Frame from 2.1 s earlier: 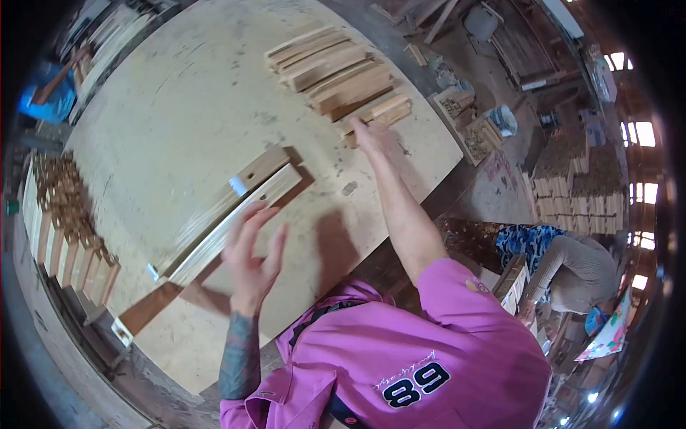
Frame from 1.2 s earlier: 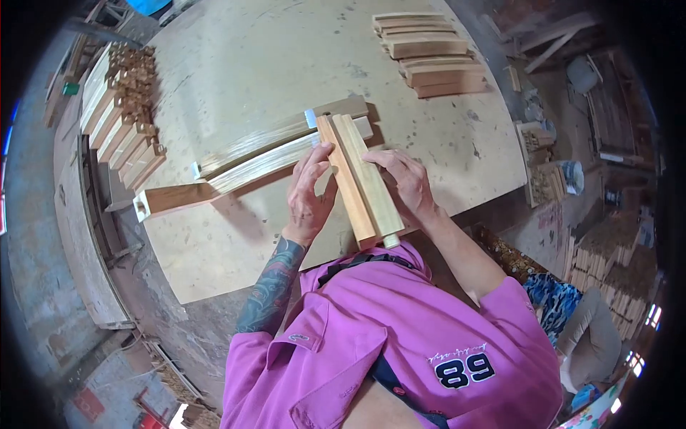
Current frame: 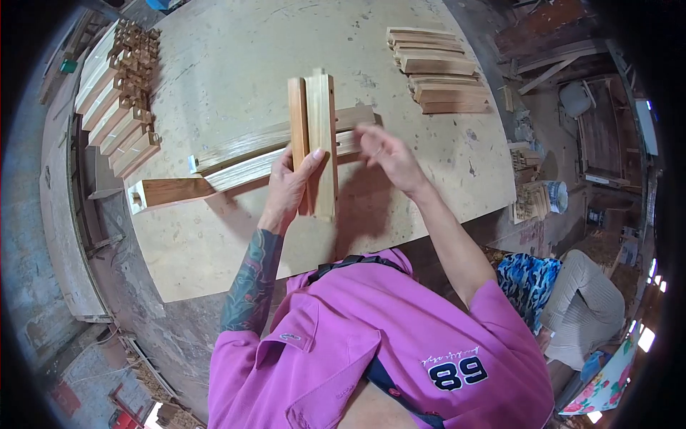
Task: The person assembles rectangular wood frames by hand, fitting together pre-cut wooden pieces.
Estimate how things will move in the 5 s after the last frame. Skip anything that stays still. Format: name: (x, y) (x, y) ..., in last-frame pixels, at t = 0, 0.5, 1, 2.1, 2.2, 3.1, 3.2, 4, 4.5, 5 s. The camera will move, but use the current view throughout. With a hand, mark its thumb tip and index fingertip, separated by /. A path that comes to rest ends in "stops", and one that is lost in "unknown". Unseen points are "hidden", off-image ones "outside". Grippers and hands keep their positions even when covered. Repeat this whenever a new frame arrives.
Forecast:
long curved wooden rail with mortises: (268, 166) (268, 166) (258, 179) (248, 179) (248, 179) (248, 179) (248, 179) (263, 163) (301, 157) (308, 153)
long curved wooden rail with mortises: (273, 139) (273, 139) (273, 139) (271, 123) (263, 109) (204, 142) (206, 140) (288, 109) (306, 103) (306, 101)
thick wooden crosspiece with tenons: (169, 192) (169, 192) (169, 196) (170, 195) (170, 195) (170, 195) (170, 195) (173, 197) (183, 201) (194, 204)
pair of short wooden slats: (314, 145) (331, 107) (330, 123) (339, 128) (339, 128) (339, 128) (339, 128) (338, 127) (345, 135) (340, 134)
left hand: (320, 152)/(318, 141) (329, 141)/(314, 108) (326, 150)/(312, 119) (260, 113)/(265, 122) (260, 104)/(259, 110) (87, 155)/(107, 154) (108, 143)/(125, 157) (124, 148)/(111, 139) (379, 118)/(342, 72) (384, 109)/(354, 71)
right hand: (356, 148)/(350, 128) (346, 136)/(341, 123) (343, 137)/(337, 126) (357, 106)/(344, 89) (353, 90)/(347, 67) (278, 144)/(223, 129) (281, 143)/(228, 126) (413, 80)/(415, 10) (347, 117)/(347, 103) (348, 127)/(345, 112)

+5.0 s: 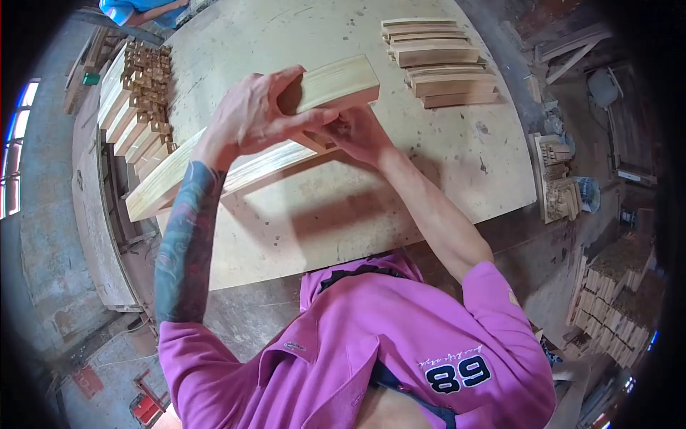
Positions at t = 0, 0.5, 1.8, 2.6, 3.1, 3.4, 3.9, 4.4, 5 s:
long curved wooden rail with mortises: (281, 161) (248, 167) (217, 34) (217, 34) (217, 34) (217, 34) (217, 34) (217, 34) hidden
long curved wooden rail with mortises: (289, 107) (276, 211) (193, 66) (193, 66) (193, 66) (193, 66) (193, 66) (193, 66) hidden
thick wooden crosspiece with tenons: (190, 211) (198, 214) hidden hidden (185, 26) (185, 26) hidden hidden hidden
pair of short wooden slats: (318, 137) (308, 164) (189, 79) (189, 79) (189, 79) (189, 79) (189, 79) hidden hidden
long curved wooden rail with mortises: hidden hidden hidden (354, 402) (343, 344) (273, 246) (270, 161) (275, 222) (257, 229)
long curved wooden rail with mortises: hidden hidden hidden (342, 402) (334, 334) (282, 256) (278, 180) stops
left hand: (326, 112)/(306, 76) (233, 239)/(208, 224) (316, 296)/(323, 270) (363, 405)/(352, 396) (321, 317)/(325, 285) (197, 218)/(215, 207) (178, 188)/(209, 177) (205, 230)/(216, 229) (154, 166)/(143, 152)
right hand: (318, 131)/(315, 116) (335, 217)/(351, 165) (347, 346)/(358, 338) outside (364, 398)/(367, 390) (363, 277)/(383, 262) (343, 131)/(363, 130) (358, 197)/(384, 186) (352, 227)/(372, 210)

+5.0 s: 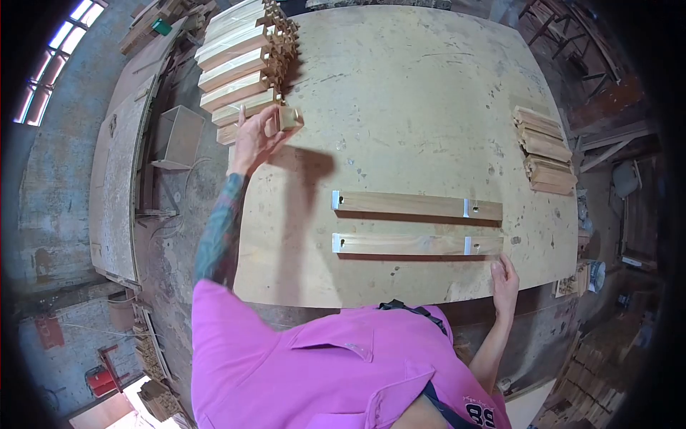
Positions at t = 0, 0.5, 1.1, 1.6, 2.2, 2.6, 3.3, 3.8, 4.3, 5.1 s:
long curved wooden rail with mortises: (416, 246) (416, 246) (440, 239) (457, 240) (379, 240) (379, 240) (379, 240) (379, 240) (365, 238) (420, 235)
long curved wooden rail with mortises: (416, 205) (416, 205) (416, 205) (416, 205) (416, 205) (416, 205) (416, 205) (416, 205) (416, 205) (430, 190)
thick wooden crosspiece with tenons: (277, 118) (358, 177) (343, 221) (339, 243) (332, 250) stops
pair of short wooden slats: hidden hidden hidden hidden (552, 194) (566, 181) (549, 257) (522, 231) (513, 242) (494, 250)
left hand: (288, 133)/(281, 109) (340, 205)/(346, 177) (324, 244)/(324, 202) (317, 266)/(314, 231) (316, 270)/(294, 238) (439, 280)/(436, 274) (514, 238)/(511, 246) (461, 287)/(458, 259) (481, 258)/(487, 232) (425, 187)/(433, 193)
right hand: (495, 264)/(502, 254) (417, 233)/(414, 211) (335, 246)/(334, 227) (342, 237)/(341, 231) (386, 244)/(397, 202) (545, 167)/(541, 182) (529, 255)/(514, 253) (508, 235)/(503, 232) (504, 253)/(504, 242) (514, 216)/(520, 200)

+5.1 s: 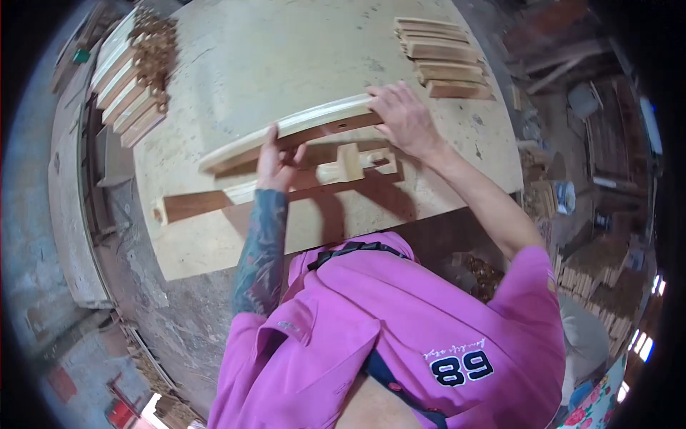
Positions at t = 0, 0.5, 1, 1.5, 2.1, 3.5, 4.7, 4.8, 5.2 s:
long curved wooden rail with mortises: (311, 177) (311, 177) (311, 177) (311, 177) (311, 177) (325, 129) hidden hidden outside
long curved wooden rail with mortises: (295, 127) (239, 110) (241, 169) (253, 160) (321, 147) (294, 243) hidden hidden (231, 31)
thick wooden crosspiece with tenons: (193, 205) (193, 205) (193, 205) (193, 205) hidden (237, 170) hidden hidden hidden
pair of short wooden slats: (352, 163) (352, 163) (352, 163) (352, 163) (352, 163) (361, 198) hidden hidden (274, 20)
long curved wooden rail with mortises: hidden hidden hidden hidden hidden hidden (402, 399) (402, 399) (390, 391)
long curved wooden rail with mortises: hidden hidden hidden hidden hidden hidden (390, 418) (388, 404) (379, 394)
left hand: (269, 124)/(286, 128) (203, 181)/(216, 165) (82, 184)/(116, 170) (133, 164)/(152, 175) (252, 172)/(213, 110) (251, 244)/(236, 214) (361, 357)/(372, 344) (378, 379)/(385, 364) (393, 385)/(390, 370)
right hand: (378, 122)/(372, 100) (311, 140)/(277, 101) (290, 193)/(239, 173) (287, 195)/(238, 174) (435, 181)/(447, 122) (347, 273)/(354, 227) (405, 421)/(409, 423) outside (404, 426)/(395, 423)

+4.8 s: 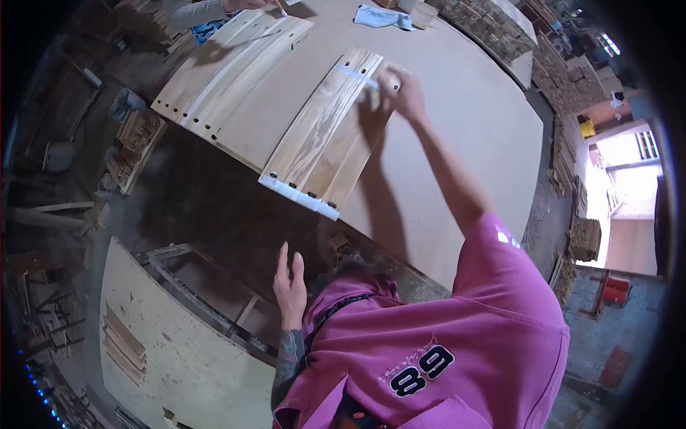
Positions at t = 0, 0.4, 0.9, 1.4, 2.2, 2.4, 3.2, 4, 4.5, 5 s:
long curved wooden rail with mortises: (341, 134) (334, 172) (247, 356) (237, 426) (259, 401) (259, 406) outside (247, 423) (249, 417) (247, 406)
long curved wooden rail with mortises: (361, 145) (350, 182) (271, 351) (245, 406) stops
left hand: (298, 256)/(288, 243) (284, 241)/(291, 228) (248, 421)/(246, 404) outside outside outside outside outside outside outside
right hand: (379, 79)/(388, 70) (384, 83)/(396, 91) (256, 305)/(262, 278) (191, 403)/(178, 381) (191, 392)/(182, 384) (207, 397)/(200, 390) outside outside outside outside

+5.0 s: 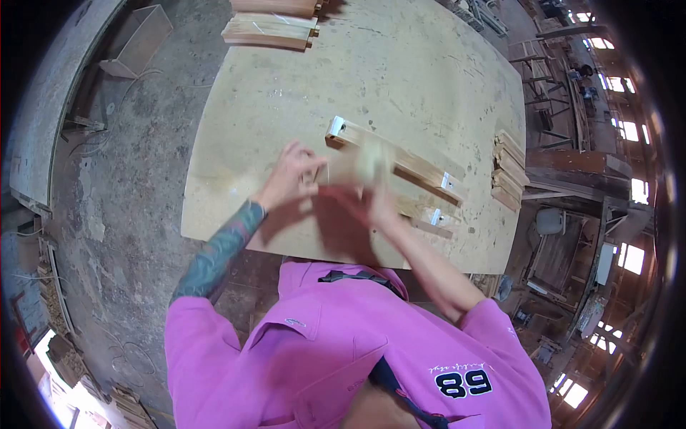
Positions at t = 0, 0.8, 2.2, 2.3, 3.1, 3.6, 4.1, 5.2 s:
long curved wooden rail with mortises: (413, 210) (387, 202) (365, 194) (365, 194) (365, 194) (365, 194) (365, 194) (351, 196)
thick wooden crosspiece with tenons: (357, 166) (293, 183) (343, 197) (343, 197) (343, 197) (343, 197) (343, 197) (329, 195)
pair of short wooden slats: (506, 197) (506, 197) (486, 230) (484, 232) (460, 209) (461, 220) (456, 226) (456, 199)
left hand: (315, 187)/(325, 161) (284, 203)/(286, 181) (485, 231)/(477, 220) (485, 233)/(482, 215) (476, 222)/(466, 219) (471, 251)/(463, 227) (472, 239)/(462, 220) (443, 219)/(454, 198)
right hand: (335, 191)/(344, 162) (402, 208)/(414, 175) (501, 250)/(490, 244) (499, 254)/(486, 246) (469, 232)/(459, 226) (474, 241)/(461, 233) (488, 221)/(492, 213) (466, 218)/(472, 205)

